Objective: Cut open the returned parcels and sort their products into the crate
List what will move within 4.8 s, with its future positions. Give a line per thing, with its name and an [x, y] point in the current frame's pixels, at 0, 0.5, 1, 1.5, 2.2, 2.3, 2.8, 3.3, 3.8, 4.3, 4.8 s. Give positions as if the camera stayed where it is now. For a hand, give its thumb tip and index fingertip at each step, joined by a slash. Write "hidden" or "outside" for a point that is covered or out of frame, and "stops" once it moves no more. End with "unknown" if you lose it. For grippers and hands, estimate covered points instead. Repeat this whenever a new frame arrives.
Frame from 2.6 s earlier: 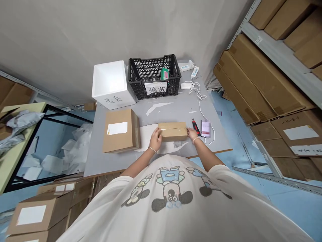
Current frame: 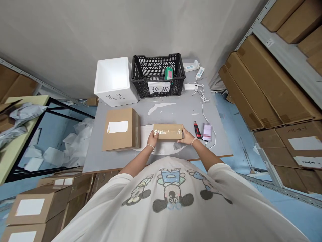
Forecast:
small taped cardboard box: [168, 132] [169, 131] [169, 131] [168, 133] [167, 132] [167, 132] [167, 132] [167, 133] [167, 133] [167, 132] [162, 129]
red and black utility knife: [197, 130] [196, 128] [191, 136] [190, 138] [189, 137] [189, 137] [189, 137] [189, 138] [190, 142] [195, 140] [182, 139]
left hand: [158, 133]/[156, 130] [166, 141]/[165, 124] [164, 141]/[166, 125] [165, 143]/[166, 126] [175, 141]/[172, 124] [177, 141]/[173, 123] [180, 142]/[178, 125] [180, 142]/[178, 125] [180, 142]/[178, 126] [171, 141]/[170, 122] [169, 132]/[154, 124]
right hand: [178, 142]/[181, 125] [195, 134]/[197, 126] [190, 134]/[189, 134] [187, 134]/[186, 134] [186, 134]/[185, 130] [186, 134]/[185, 129] [186, 134]/[184, 129] [185, 136]/[184, 131] [185, 141]/[183, 136] [192, 137]/[192, 133] [179, 134]/[179, 136]

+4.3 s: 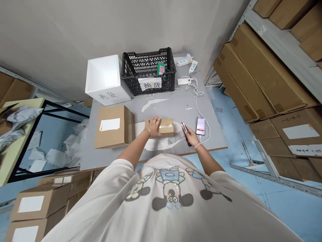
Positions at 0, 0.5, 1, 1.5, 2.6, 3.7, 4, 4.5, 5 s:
red and black utility knife: [186, 134] [173, 133] [168, 122] [158, 123] [157, 120] [157, 122] [159, 125] [167, 138] [181, 137]
left hand: [163, 136]/[162, 117] [161, 127]/[147, 120] [155, 128]/[149, 126] [155, 127]/[153, 119] [156, 126]/[154, 118] unknown
right hand: [184, 131]/[184, 127] [171, 128]/[171, 131] [165, 122]/[166, 123] [157, 122]/[156, 118] [156, 121]/[156, 118] [157, 125]/[157, 124] [159, 127]/[160, 128] [169, 140]/[168, 138] [182, 139]/[181, 137]

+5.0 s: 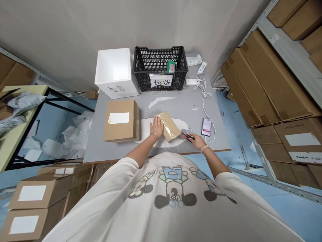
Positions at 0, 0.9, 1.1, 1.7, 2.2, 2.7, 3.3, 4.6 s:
red and black utility knife: [189, 136] [183, 129] [183, 125] [186, 132] [188, 133] [186, 131] [187, 132] [189, 130]
left hand: [163, 124]/[159, 117] [160, 125]/[151, 125] [160, 131]/[150, 130] [176, 137]/[176, 120] [176, 137]/[175, 120] [176, 136]/[175, 120] [177, 136]/[175, 120] [169, 130]/[168, 120]
right hand: [189, 139]/[188, 136] [183, 123]/[182, 124] [181, 120]/[182, 122] [184, 127]/[184, 128] [181, 128]/[182, 130] [181, 126]/[181, 128] [180, 127]/[181, 130] [188, 132]/[190, 130]

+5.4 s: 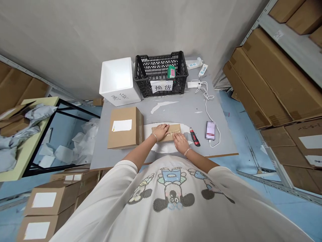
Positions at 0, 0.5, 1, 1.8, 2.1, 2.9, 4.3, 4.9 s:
red and black utility knife: [195, 137] [195, 137] [195, 137] [195, 137] [195, 137] [195, 137] [191, 132] [189, 135]
left hand: [169, 133]/[170, 126] [169, 133]/[170, 126] [169, 130]/[169, 127] [170, 142]/[169, 124] [170, 136]/[165, 123] [164, 134]/[162, 135] [167, 140]/[166, 124] [167, 139]/[166, 123]
right hand: [175, 142]/[171, 135] [175, 141]/[171, 135] [175, 141]/[172, 135] [184, 141]/[185, 135] [181, 140]/[183, 136] [166, 142]/[176, 128] [188, 134]/[188, 132] [188, 135]/[187, 135]

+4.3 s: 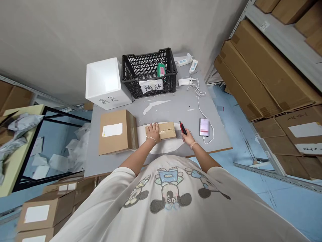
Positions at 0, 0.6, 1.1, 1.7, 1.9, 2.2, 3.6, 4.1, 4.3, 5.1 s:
red and black utility knife: [184, 130] [182, 134] [183, 137] [185, 142] [185, 140] [178, 139] [179, 133] [180, 137] [179, 138] [166, 130]
left hand: [160, 140]/[158, 124] [161, 140]/[158, 124] [161, 140]/[159, 125] [164, 137]/[155, 125] [162, 130]/[147, 128] [158, 128]/[156, 132] [166, 137]/[165, 120] [166, 138]/[165, 122] [166, 138]/[165, 122] [163, 137]/[161, 128]
right hand: [181, 133]/[181, 131] [181, 135]/[180, 134] [182, 138]/[181, 136] [184, 142]/[184, 141] [183, 140]/[184, 140] [177, 139]/[177, 139] [178, 132]/[177, 133] [178, 136]/[178, 137] [177, 138]/[177, 139] [169, 133]/[168, 130]

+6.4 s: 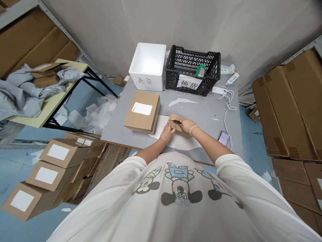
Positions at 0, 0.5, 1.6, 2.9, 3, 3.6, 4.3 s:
red and black utility knife: [177, 122] [188, 126] hidden [208, 139] stops
left hand: [171, 132]/[175, 127] [170, 132]/[175, 127] [169, 135]/[173, 127] [180, 132]/[172, 121] [178, 133]/[172, 121] unknown
right hand: [180, 124]/[180, 123] [191, 129]/[190, 127] unknown

